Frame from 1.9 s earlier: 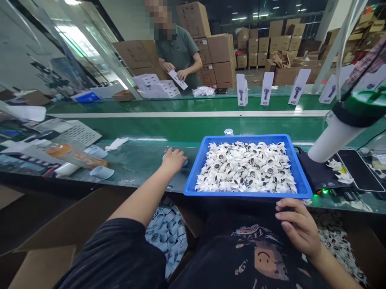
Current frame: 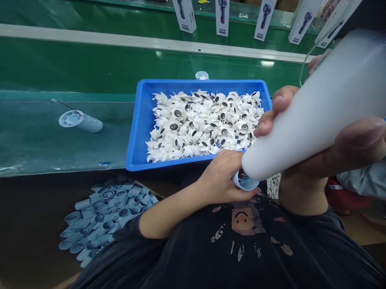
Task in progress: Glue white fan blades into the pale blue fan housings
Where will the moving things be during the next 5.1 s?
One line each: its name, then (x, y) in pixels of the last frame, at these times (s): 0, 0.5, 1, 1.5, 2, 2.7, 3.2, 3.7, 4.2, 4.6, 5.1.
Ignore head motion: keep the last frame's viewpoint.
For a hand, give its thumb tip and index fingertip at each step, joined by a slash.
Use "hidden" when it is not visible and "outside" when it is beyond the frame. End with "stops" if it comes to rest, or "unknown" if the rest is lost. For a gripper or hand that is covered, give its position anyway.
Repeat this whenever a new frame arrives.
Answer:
white glue dispenser with green cap: (323, 104) (320, 102) (310, 98) stops
pale blue fan housing: (245, 180) (246, 177) (187, 135) (188, 137) (187, 138) (178, 135) (208, 160) (213, 162) (209, 157) (213, 157) (161, 52)
white fan blade: hidden hidden hidden hidden (223, 135) (227, 135) (217, 157) (221, 158) (213, 157) (216, 157) (165, 64)
left hand: (261, 184)/(249, 175) (257, 188)/(252, 165) (204, 142)/(197, 126) (207, 145)/(202, 127) (208, 146)/(202, 127) (200, 143)/(195, 123) (224, 167)/(221, 146) (223, 165)/(224, 146) (223, 167)/(216, 140) (223, 168)/(219, 141) (170, 75)/(152, 44)

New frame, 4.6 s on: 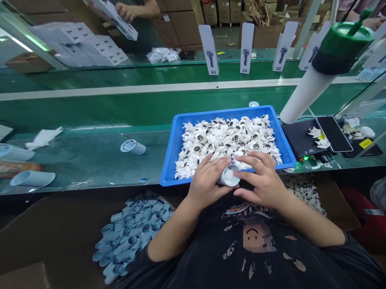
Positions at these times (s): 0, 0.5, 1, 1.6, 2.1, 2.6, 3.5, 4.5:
white glue dispenser with green cap: (320, 76) (320, 76) (320, 76) (320, 76) (333, 109) (325, 114) (295, 137) (305, 119)
pale blue fan housing: (229, 174) (195, 97) (202, 103) (209, 109) stops
pale blue fan housing: (133, 148) (133, 148) (133, 148) (137, 148) (161, 151) (242, 193) (254, 194) (207, 160)
white fan blade: (231, 174) (193, 103) hidden hidden hidden hidden hidden hidden
left hand: (238, 184)/(233, 160) (196, 110)/(186, 91) unknown
right hand: (237, 196)/(235, 176) (265, 201)/(260, 200) (263, 198)/(260, 199) (258, 197)/(253, 192) (333, 123)/(327, 98) unknown

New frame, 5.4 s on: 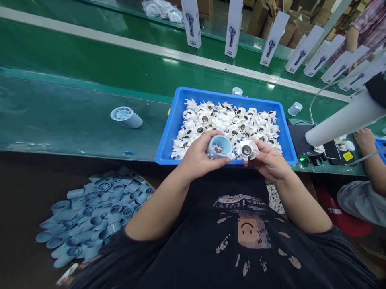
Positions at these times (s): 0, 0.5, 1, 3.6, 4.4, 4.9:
white glue dispenser with green cap: (353, 112) (353, 112) (353, 112) (352, 124) outside outside
pale blue fan housing: (220, 148) (228, 171) (232, 172) (211, 91) stops
pale blue fan housing: (126, 117) (126, 117) (126, 117) (152, 110) (246, 130) (219, 137)
pale blue fan housing: hidden hidden hidden (150, 126) (230, 145) (241, 148)
white fan blade: (247, 150) (233, 172) hidden hidden hidden hidden
left hand: (230, 158)/(223, 136) (237, 174)/(242, 158) (237, 174)/(246, 158) (162, 110)/(153, 101) (244, 140)/(250, 111) (214, 150)/(221, 127)
right hand: (250, 150)/(241, 147) (239, 171)/(232, 166) (233, 172)/(230, 170) (333, 133)/(369, 107) (345, 138)/(360, 118) (339, 142)/(335, 119)

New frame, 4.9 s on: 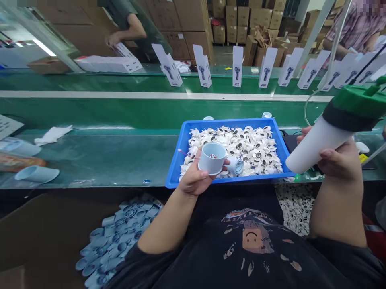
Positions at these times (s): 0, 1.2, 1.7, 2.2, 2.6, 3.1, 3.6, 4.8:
white glue dispenser with green cap: (332, 128) (296, 147) (297, 147) (296, 148) (295, 142) (298, 144) (301, 145) (336, 122)
pale blue fan housing: (212, 159) (248, 197) (248, 195) (248, 194) (248, 187) (249, 193) (249, 194) (210, 162)
left hand: (207, 172)/(216, 150) (261, 212)/(258, 181) (263, 214)/(259, 180) (264, 213)/(258, 180) (265, 205)/(259, 178) (263, 211)/(257, 177) (265, 210)/(258, 177) (222, 167)/(214, 152)

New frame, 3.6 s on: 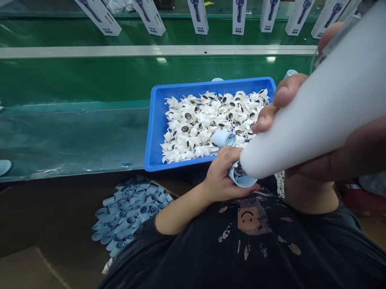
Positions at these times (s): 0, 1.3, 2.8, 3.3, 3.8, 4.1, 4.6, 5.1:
white glue dispenser with green cap: (323, 104) (371, 69) stops
pale blue fan housing: (242, 175) (192, 136) (198, 142) (182, 147) (216, 178) (215, 172) (201, 144) (199, 76)
white fan blade: hidden hidden (255, 149) (251, 147) (238, 159) (228, 167) (208, 143) hidden
left hand: (261, 190)/(253, 154) (210, 143)/(200, 126) (214, 147)/(208, 128) (210, 157)/(197, 132) (238, 181)/(237, 157) (238, 177)/(232, 153) (215, 155)/(210, 128) (206, 74)/(200, 66)

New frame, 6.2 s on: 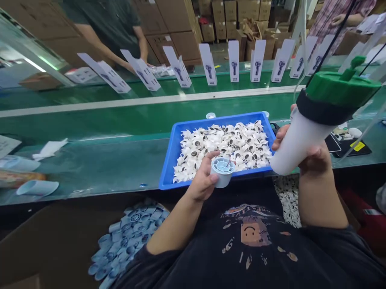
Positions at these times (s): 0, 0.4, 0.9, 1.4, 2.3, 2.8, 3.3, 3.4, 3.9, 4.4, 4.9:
white glue dispenser with green cap: (317, 120) (318, 128) (314, 131) (289, 135) (280, 150) (288, 140) (314, 111) stops
pale blue fan housing: (221, 171) (207, 172) (222, 186) (250, 199) (252, 199) (254, 196) (199, 160) (198, 160) (201, 158) (200, 158) (207, 169)
left hand: (217, 177)/(220, 155) (194, 176)/(210, 160) (232, 201)/(227, 162) (268, 218)/(263, 189) (269, 208)/(265, 190) (273, 216)/(269, 182) (211, 160)/(200, 149) (213, 161)/(201, 149) (208, 160)/(201, 148) (207, 159)/(202, 148) (218, 177)/(207, 154)
right hand: (312, 152)/(287, 133) (318, 155)/(297, 135) (321, 154)/(299, 114) (308, 143)/(256, 140) unknown

